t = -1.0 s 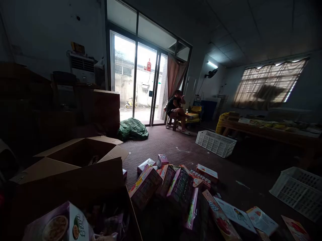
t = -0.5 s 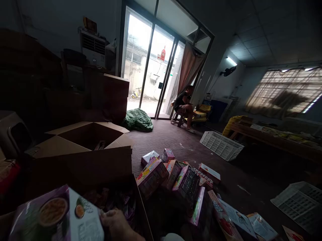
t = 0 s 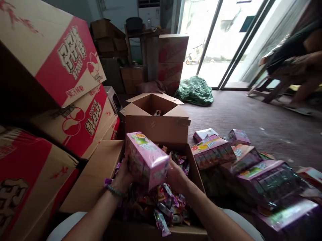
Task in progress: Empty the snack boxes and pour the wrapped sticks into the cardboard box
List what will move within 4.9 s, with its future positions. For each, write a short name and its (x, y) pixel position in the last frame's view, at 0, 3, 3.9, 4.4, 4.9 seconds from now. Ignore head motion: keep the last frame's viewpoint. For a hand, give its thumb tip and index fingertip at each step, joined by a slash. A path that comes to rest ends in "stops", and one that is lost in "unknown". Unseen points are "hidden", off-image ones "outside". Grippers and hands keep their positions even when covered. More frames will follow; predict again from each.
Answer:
purple passion fruit snack box: (147, 159) (118, 131) (140, 153) hidden hidden
left hand: (128, 151)/(137, 148) (87, 142)/(98, 134) (120, 162)/(129, 151) outside outside
right hand: (169, 156)/(157, 162) (124, 207)/(125, 176) (157, 215)/(166, 178) unknown

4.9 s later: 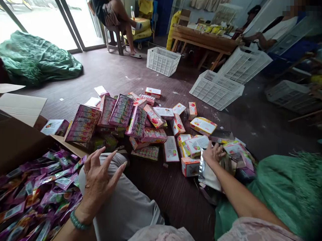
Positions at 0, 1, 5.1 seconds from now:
green and pink snack box: (171, 149) (176, 163) outside
left hand: (122, 164)/(117, 152) (122, 163)/(120, 156) outside
right hand: (198, 148)/(204, 140) (174, 160)/(177, 161) outside

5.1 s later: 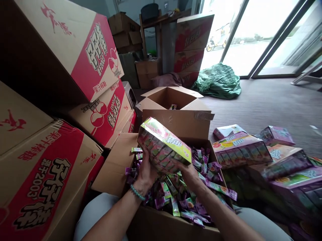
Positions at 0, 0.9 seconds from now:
green and pink snack box: (164, 145) (177, 150)
right hand: (172, 163)/(175, 147) (207, 152)/(196, 142)

